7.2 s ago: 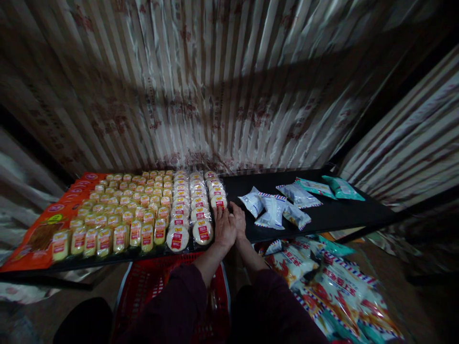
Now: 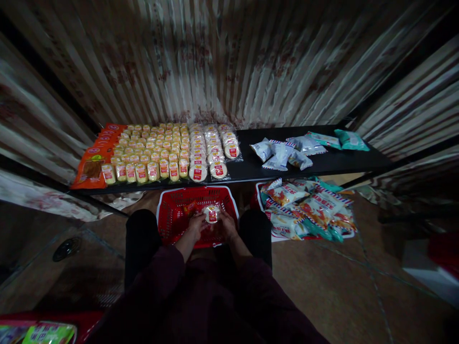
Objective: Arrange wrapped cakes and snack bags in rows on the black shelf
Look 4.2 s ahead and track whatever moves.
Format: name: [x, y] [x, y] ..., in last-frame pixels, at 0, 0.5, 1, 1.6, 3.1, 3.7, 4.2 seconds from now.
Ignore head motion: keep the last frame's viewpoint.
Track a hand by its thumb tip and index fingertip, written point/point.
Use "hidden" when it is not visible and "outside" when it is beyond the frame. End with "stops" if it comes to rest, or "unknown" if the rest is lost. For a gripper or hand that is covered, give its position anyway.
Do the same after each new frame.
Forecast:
left hand: [207, 214]/[205, 214] [205, 208]/[203, 209] [208, 214]/[205, 210] [208, 211]/[206, 210] [216, 213]/[211, 207] [209, 203]/[212, 210] [199, 204]/[209, 210]

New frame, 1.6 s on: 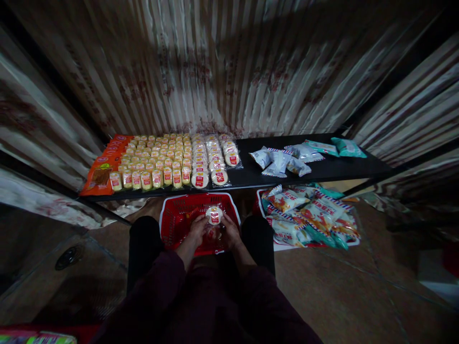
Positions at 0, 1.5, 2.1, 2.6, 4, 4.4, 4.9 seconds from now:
round white wrapped cake with red label: [214, 215] [219, 216] [212, 221] [208, 221] [218, 220] [223, 216] [229, 208]
left hand: [210, 217]/[207, 217] [217, 219]/[212, 214] [210, 209]/[213, 216] [200, 210]/[210, 217] [214, 224]/[211, 221] [218, 217]/[217, 215] [224, 211]/[221, 208]
right hand: [220, 217]/[220, 211] [225, 216]/[225, 212] [215, 222]/[212, 217] [213, 226]/[215, 218] [220, 220]/[217, 217] [227, 214]/[225, 212] [236, 208]/[235, 204]

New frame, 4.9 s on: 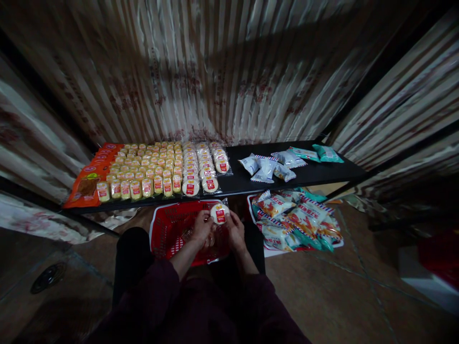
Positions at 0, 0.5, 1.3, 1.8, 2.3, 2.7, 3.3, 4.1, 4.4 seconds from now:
round white wrapped cake with red label: [219, 214] [229, 203] [231, 189] [233, 178] [230, 171] [226, 170] stops
left hand: [215, 217]/[212, 214] [222, 209]/[222, 204] [222, 197]/[224, 195] [226, 190]/[229, 182] [229, 185]/[230, 175] [230, 186]/[230, 175] stops
right hand: [227, 214]/[226, 210] [236, 205]/[234, 200] [238, 191]/[238, 186] [240, 180]/[239, 175] [236, 173]/[235, 170] [233, 172]/[231, 168] stops

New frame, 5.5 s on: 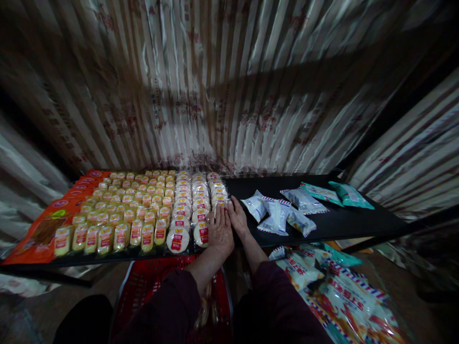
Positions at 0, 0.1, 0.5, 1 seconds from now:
right hand: [230, 202]/[232, 197] [230, 199]/[232, 194] [227, 188]/[227, 187] [227, 186]/[227, 184]

